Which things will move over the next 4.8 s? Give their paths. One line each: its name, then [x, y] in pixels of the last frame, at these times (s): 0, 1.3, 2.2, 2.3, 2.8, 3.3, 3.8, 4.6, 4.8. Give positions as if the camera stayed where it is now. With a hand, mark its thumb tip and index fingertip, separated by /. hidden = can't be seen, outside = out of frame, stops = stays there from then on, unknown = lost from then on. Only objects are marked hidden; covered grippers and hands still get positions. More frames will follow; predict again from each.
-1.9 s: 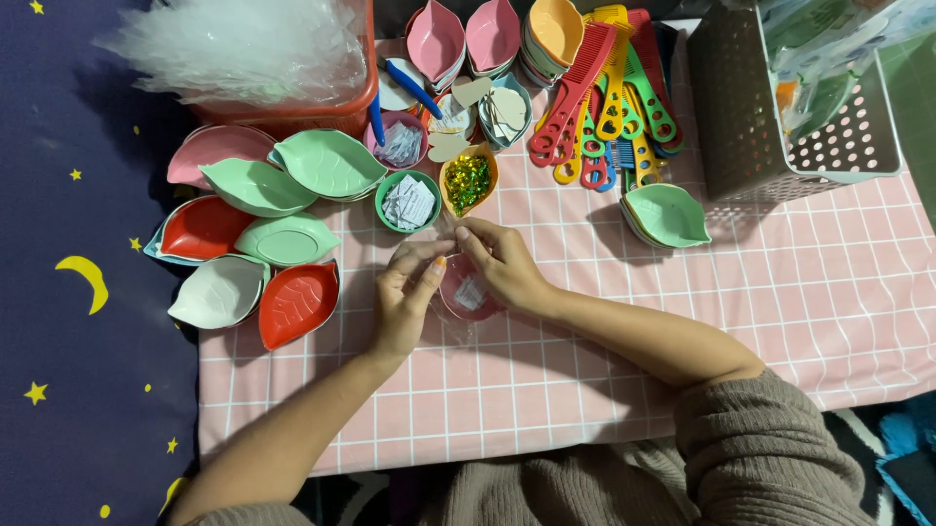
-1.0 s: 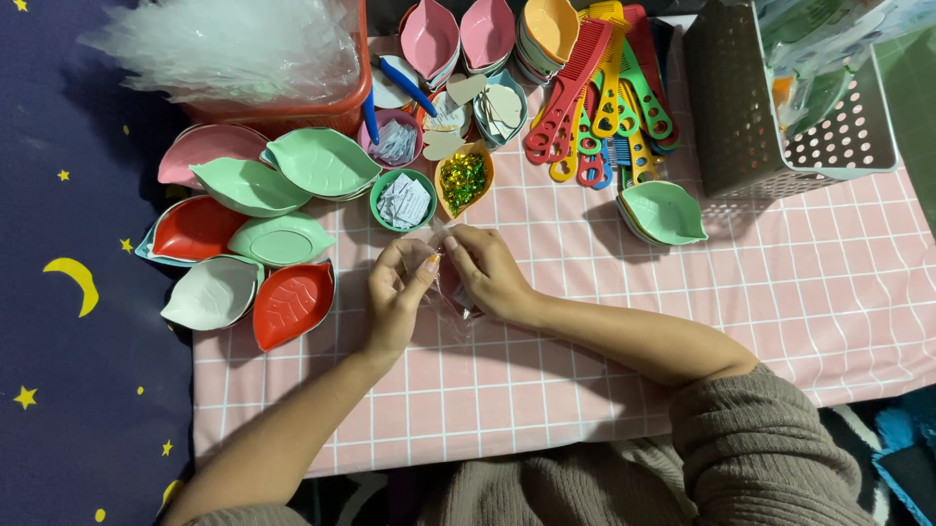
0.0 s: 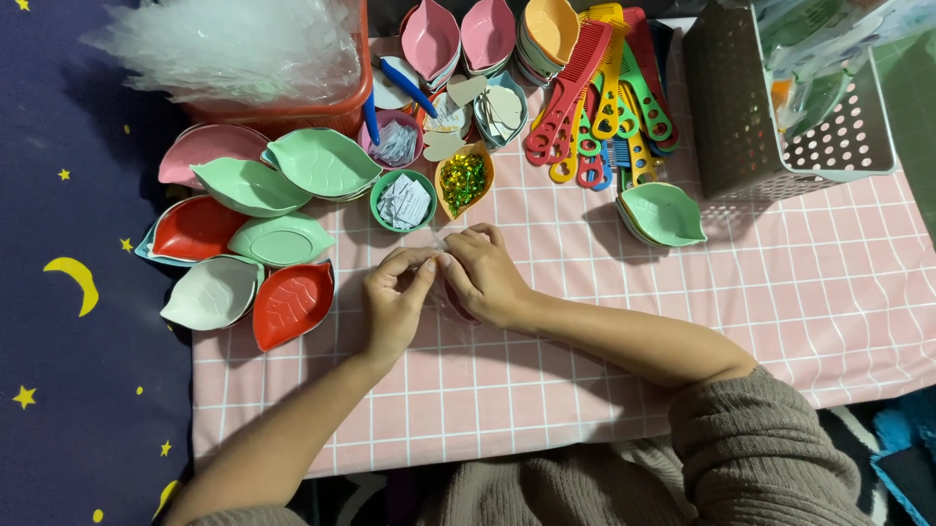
pink leaf dish in clear bag: [455, 300] [462, 306] [477, 325] [482, 329] [487, 356] [457, 314] [455, 299] [456, 291] [457, 289]
left hand: [436, 258]/[442, 256] [432, 256]/[429, 256] [448, 288]/[452, 284] [454, 301]/[462, 292] [474, 333]/[471, 297] [445, 283]/[443, 277] [445, 270]/[431, 276] [442, 267]/[433, 267] [434, 261]/[429, 261]
right hand: [441, 256]/[445, 269] [435, 278]/[447, 273] [437, 281]/[415, 275] [433, 288]/[413, 282] [448, 316]/[437, 319] [475, 167]/[474, 162] [475, 177]/[474, 166] [483, 180]/[480, 170] [479, 184]/[478, 173]

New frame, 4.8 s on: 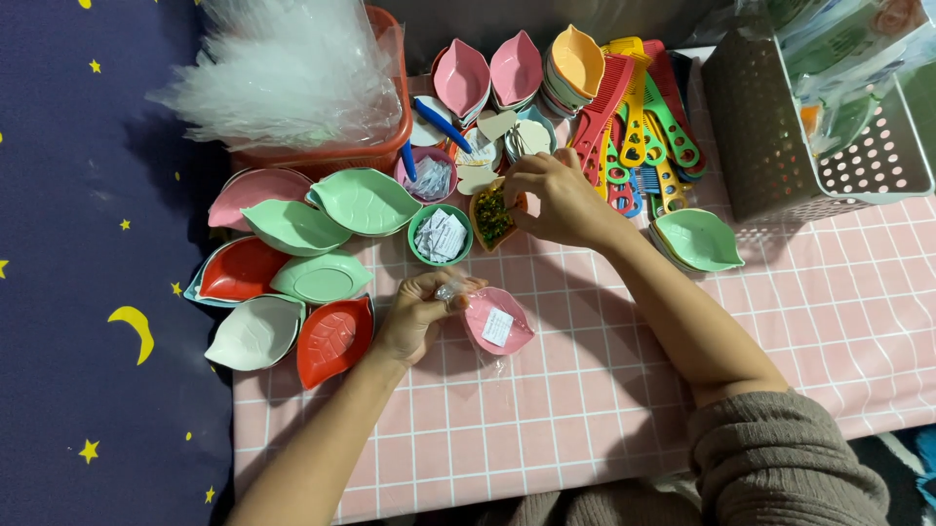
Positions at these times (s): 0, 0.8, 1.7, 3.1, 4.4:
gold twist tie: hidden hidden [493, 287] [451, 283] [454, 282]
left hand: [474, 294]/[468, 294] [489, 298]/[478, 300] [485, 310]/[481, 306] [454, 287]/[439, 286] [452, 281]/[430, 273]
right hand: [512, 216]/[511, 205] [506, 213]/[505, 201] [495, 292]/[492, 284] [449, 274]/[454, 264] [454, 285]/[450, 273]

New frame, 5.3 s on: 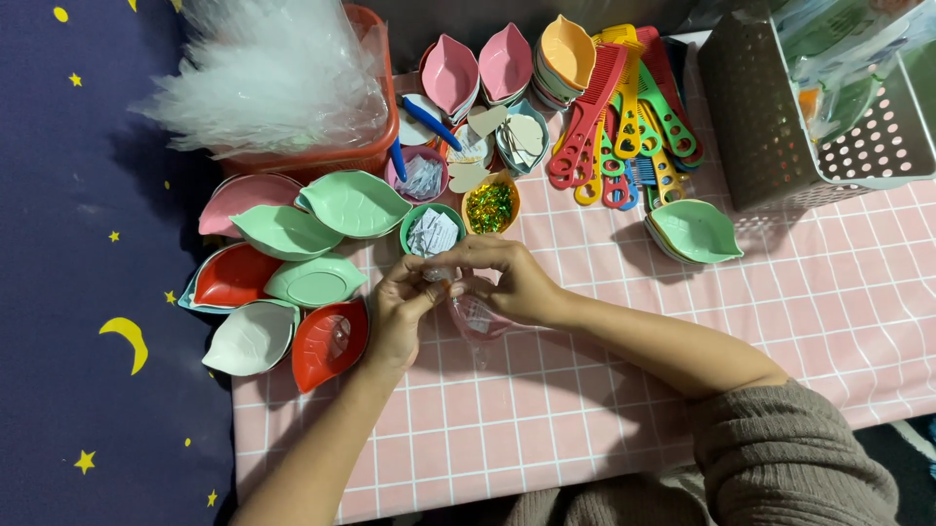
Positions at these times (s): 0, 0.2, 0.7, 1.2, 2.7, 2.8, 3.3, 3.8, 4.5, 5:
pink leaf dish in clear bag: [478, 314] [479, 315] [469, 308] [469, 304] [477, 310] [481, 307] [659, 158] outside [838, 151] [836, 156]
left hand: [447, 277]/[438, 272] [452, 282]/[439, 281] [448, 276]/[443, 278] [459, 282]/[447, 273] [459, 287]/[463, 272] [463, 292]/[463, 259] [469, 293]/[470, 265] [476, 300]/[485, 285] stops
right hand: [438, 291]/[424, 263] [440, 294]/[438, 278] [445, 268]/[449, 269] [449, 257]/[454, 253] [453, 265]/[460, 258] [458, 258]/[464, 253] [727, 113]/[707, 103] outside [904, 130]/[857, 111] [875, 155]/[856, 138]

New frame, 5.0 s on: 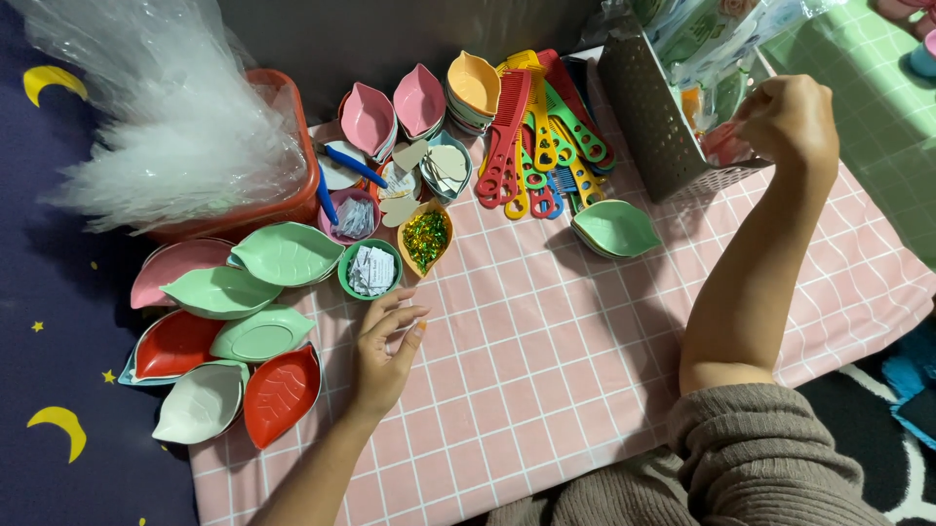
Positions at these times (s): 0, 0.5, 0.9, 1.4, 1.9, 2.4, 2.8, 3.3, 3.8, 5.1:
clear plastic bag: hidden hidden hidden hidden hidden hidden hidden hidden [398, 227] [469, 365]
left hand: [421, 326]/[428, 312] [421, 327]/[429, 313] [420, 326]/[429, 313] [420, 326]/[428, 313] [430, 328]/[432, 323] [499, 433]/[470, 431] [505, 452]/[486, 440] [504, 451]/[480, 439] [468, 357]/[464, 375] [440, 334]/[439, 344]
right hand: [757, 137]/[738, 125] [735, 131]/[737, 113] [711, 142]/[707, 127] [693, 106]/[698, 77] [462, 221]/[460, 216] [373, 215]/[373, 212] [244, 214]/[252, 186] [238, 180]/[246, 167] [421, 172]/[419, 158] [578, 207]/[574, 200]

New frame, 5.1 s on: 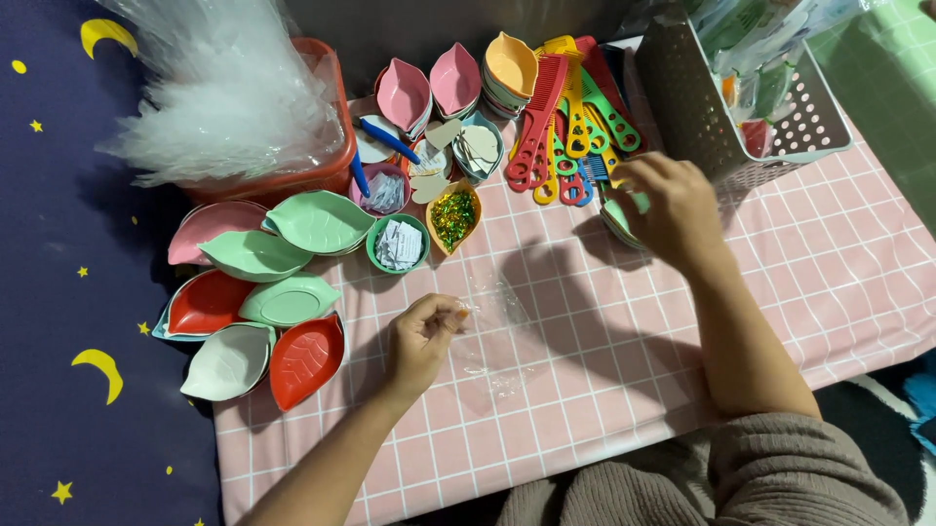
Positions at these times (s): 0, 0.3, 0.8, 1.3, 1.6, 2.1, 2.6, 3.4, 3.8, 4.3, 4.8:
clear plastic bag: [494, 343] [490, 334] [491, 331] [488, 339] [487, 340] [491, 340] [474, 345] [457, 354] stops
small green leaf dish: [626, 216] [645, 216] [638, 195] [464, 228] [454, 244] [454, 260] [457, 261] [462, 279] [460, 291] stops
left hand: [467, 310]/[465, 320] [457, 305]/[457, 310] [455, 299]/[457, 306] [459, 305]/[457, 309] [455, 304]/[454, 309] [450, 298]/[455, 297] [446, 298]/[434, 278] [440, 293]/[432, 272] [438, 294]/[436, 276] stops
right hand: [614, 192]/[611, 184] [649, 209]/[653, 186] [657, 181]/[652, 163] [490, 218]/[488, 194] [482, 233]/[474, 210] [480, 247]/[452, 214] [476, 253]/[441, 208] [504, 284]/[448, 224] [495, 268]/[447, 240] [482, 272]/[446, 239] [459, 237]/[440, 220]

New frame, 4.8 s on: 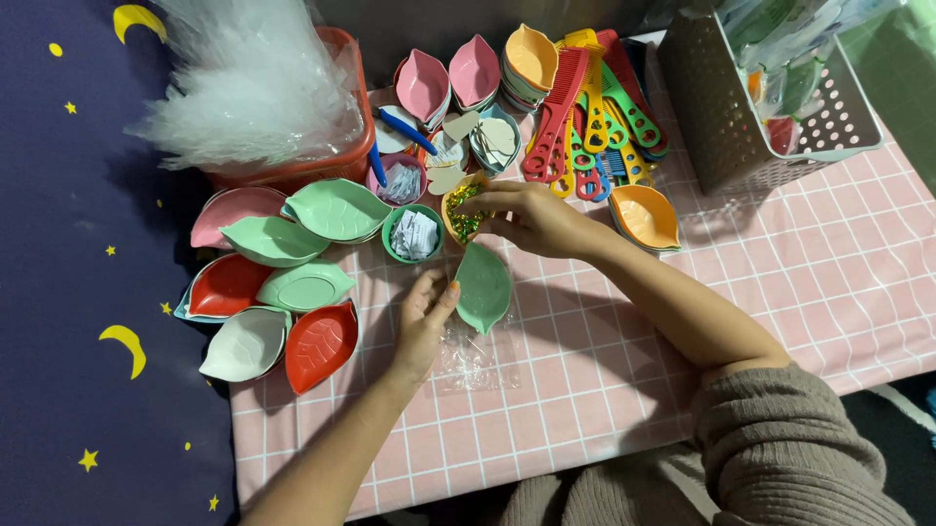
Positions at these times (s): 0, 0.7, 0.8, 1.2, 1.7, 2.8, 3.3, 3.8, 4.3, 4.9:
clear plastic bag: [478, 348] [475, 351] [474, 352] [473, 347] [473, 339] [474, 335] [469, 331] [464, 318] [460, 309] [483, 297]
small green leaf dish: [481, 286] [484, 290] [483, 289] [477, 283] [468, 280] [463, 285] [459, 272] [460, 286] [460, 298] [486, 297]
small white paper label: hidden hidden hidden [424, 209] [454, 240] [452, 267] [458, 273] [458, 284] [458, 295] [481, 292]
left hand: [458, 282]/[458, 269] [462, 284]/[462, 268] [460, 287]/[458, 271] [451, 282]/[448, 268] [442, 279]/[437, 259] [435, 276]/[429, 260] [435, 275]/[427, 259] [430, 270]/[424, 255] [421, 268]/[412, 251] [468, 279]/[463, 257]
right hand: [478, 227]/[459, 209] [427, 227]/[417, 219] [427, 221]/[416, 214] [435, 205]/[431, 193] [458, 230]/[458, 227] [453, 255]/[449, 252] [445, 215]/[432, 205] [440, 245]/[433, 245] [444, 261]/[442, 257] [474, 255]/[471, 248]

